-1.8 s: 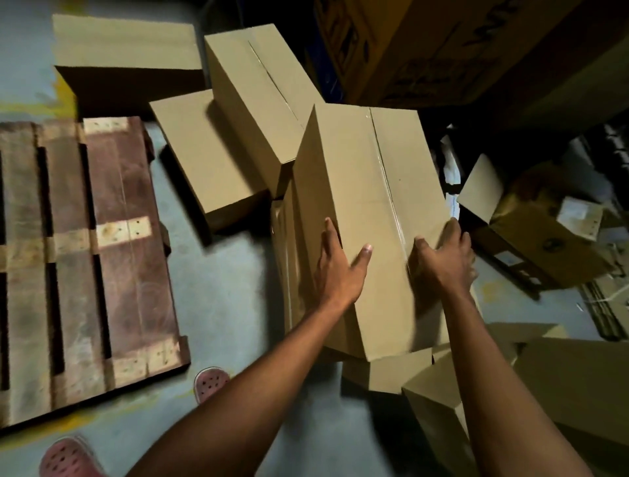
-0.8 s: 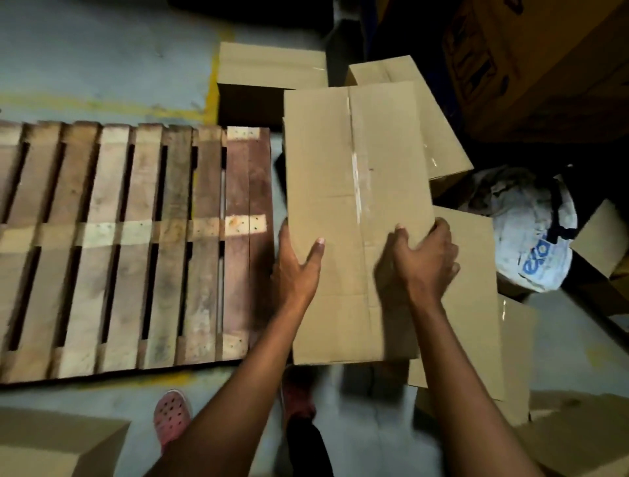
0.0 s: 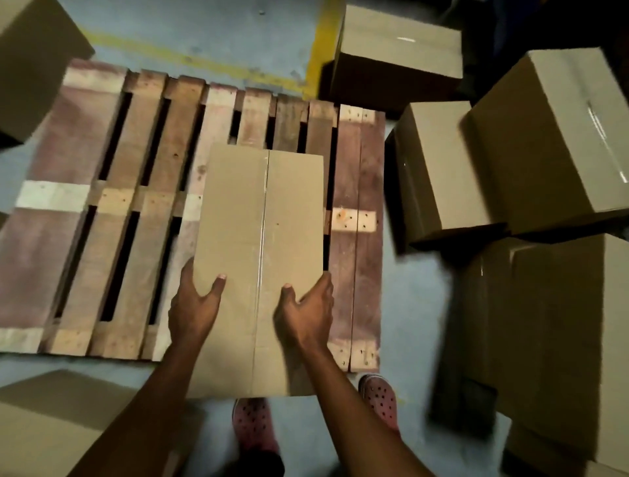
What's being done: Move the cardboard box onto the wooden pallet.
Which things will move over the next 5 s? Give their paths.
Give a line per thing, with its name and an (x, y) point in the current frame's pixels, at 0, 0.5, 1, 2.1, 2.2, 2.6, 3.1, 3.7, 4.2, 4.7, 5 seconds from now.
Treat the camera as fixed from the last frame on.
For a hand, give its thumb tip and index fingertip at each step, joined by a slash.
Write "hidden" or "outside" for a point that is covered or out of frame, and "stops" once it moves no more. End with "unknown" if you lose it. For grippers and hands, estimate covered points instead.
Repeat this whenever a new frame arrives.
taped cardboard box: (259, 270) (253, 269) (256, 266) (237, 267) stops
taped cardboard box: (570, 344) (570, 344) (570, 344) (570, 344) (572, 348) (572, 348) (565, 346) (576, 344) (479, 305) (364, 295) (352, 286)
left hand: (225, 275)/(197, 262) (222, 278)/(197, 263) (262, 280)/(227, 257) outside/(600, 335) outside/(594, 340) (608, 345)/(569, 330) (582, 348)/(552, 355) outside/(562, 365) (534, 349)/(474, 333) (398, 328)/(340, 318) (379, 318)/(325, 306)
right hand: (287, 283)/(328, 269) (274, 294)/(312, 276) (308, 288)/(341, 258) outside outside outside outside outside (617, 344)/(623, 326) (445, 311)/(440, 298) (414, 317)/(423, 299)

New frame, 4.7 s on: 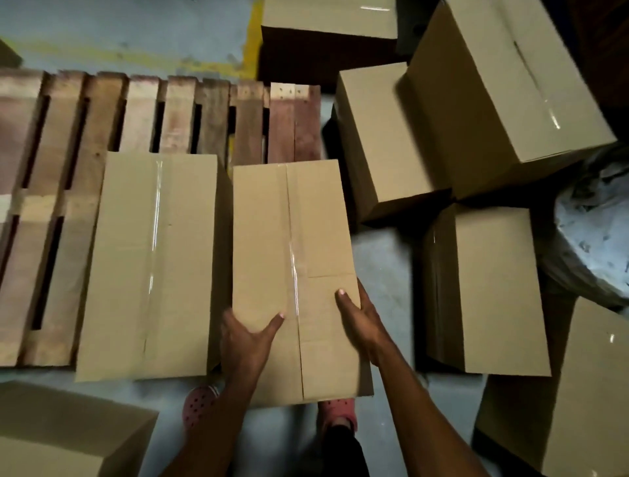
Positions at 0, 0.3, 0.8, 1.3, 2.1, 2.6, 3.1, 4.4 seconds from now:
taped cardboard box: (152, 266) (152, 266) (152, 266) (162, 260) (171, 262) stops
taped cardboard box: (297, 280) (288, 272) (287, 271) (290, 269) (293, 266) (291, 268) (293, 267) (289, 257)
left hand: (287, 311)/(235, 306) (275, 302)/(227, 294) (228, 289)/(201, 266) (149, 260)/(91, 248) (230, 288)/(220, 256) (247, 284)/(237, 253) (244, 282)/(239, 252) (238, 273)/(226, 243)
right hand: (337, 287)/(343, 274) (320, 298)/(335, 278) (311, 287)/(339, 263) (310, 277)/(339, 256) (305, 277)/(336, 255) (308, 284)/(343, 268) (329, 304)/(342, 327) (301, 298)/(329, 275)

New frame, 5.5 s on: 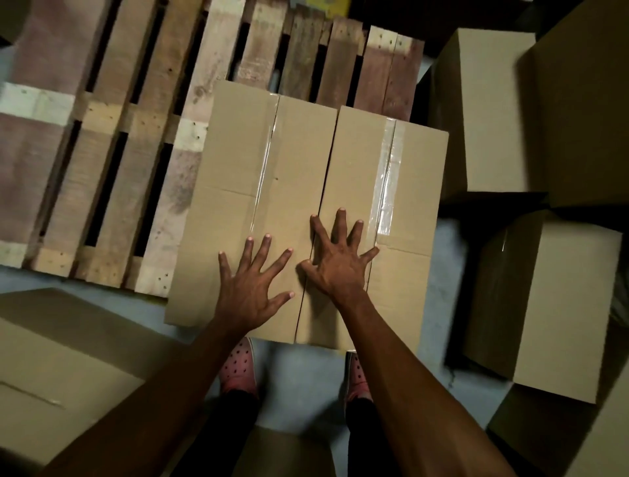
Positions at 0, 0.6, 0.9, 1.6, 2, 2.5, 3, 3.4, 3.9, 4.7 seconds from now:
taped cardboard box: (74, 374) (74, 374) (74, 374) (95, 373) (52, 391) (64, 249) (156, 212) (155, 211) (153, 208) (144, 204)
left hand: (294, 290)/(286, 247) (149, 312)/(108, 281) outside (23, 408)/(6, 432) outside outside (90, 175)/(46, 154) (95, 176)/(52, 154) (101, 185)/(49, 153) (95, 185)/(44, 154)
right hand: (301, 262)/(317, 215) (145, 321)/(156, 273) outside (17, 388)/(57, 345) outside/(2, 353) outside/(51, 215) (130, 188)/(188, 189) (134, 186)/(190, 183) (145, 209)/(192, 183) (132, 212)/(180, 183)

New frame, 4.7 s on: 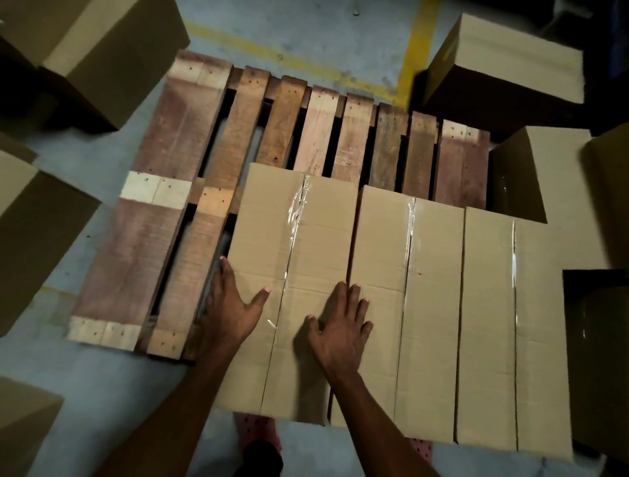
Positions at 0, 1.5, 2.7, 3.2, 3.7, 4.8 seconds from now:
taped cardboard box: (25, 423) (25, 423) outside outside outside outside
left hand: (269, 287)/(222, 257) outside unknown
right hand: (311, 315)/(346, 283) outside outside outside outside outside

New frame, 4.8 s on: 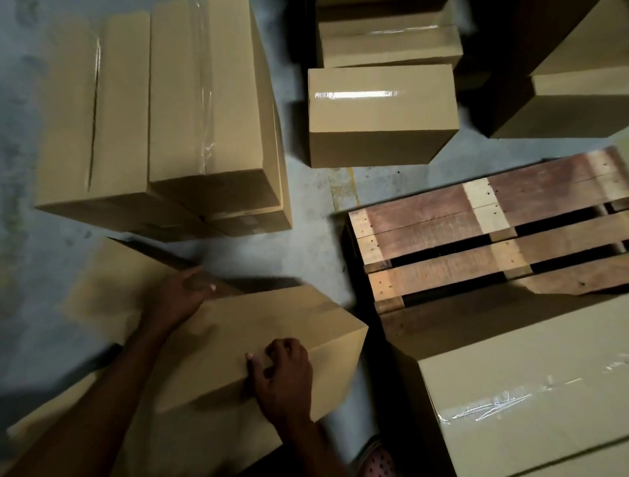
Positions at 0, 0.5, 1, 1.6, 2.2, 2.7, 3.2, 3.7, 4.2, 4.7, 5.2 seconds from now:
taped cardboard box: (241, 364) (228, 361) (275, 313) (480, 244) (475, 269) (479, 276) (476, 275) (478, 272) (484, 271) stops
right hand: (249, 354)/(264, 356) (260, 351)/(315, 350) (308, 321)/(360, 319) (488, 275)/(528, 290) (489, 324)/(511, 323) (502, 324)/(536, 334) (488, 337)/(520, 329) (491, 324)/(522, 323) (480, 346)/(512, 337) (536, 404)/(577, 401) outside

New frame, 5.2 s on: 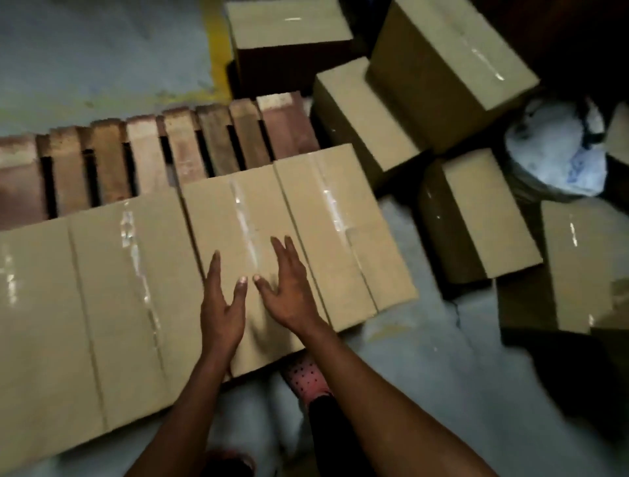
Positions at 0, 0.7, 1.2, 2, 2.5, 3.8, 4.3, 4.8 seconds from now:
left hand: (242, 277)/(217, 252) (351, 278)/(339, 247) (307, 285)/(289, 252) (77, 297)/(34, 280) outside outside outside (3, 339)/outside
right hand: (257, 276)/(275, 240) (371, 293)/(405, 265) (317, 303)/(348, 264) (125, 287)/(134, 238) outside (31, 341)/(52, 292) (38, 338)/(55, 291) (43, 337)/(61, 291)

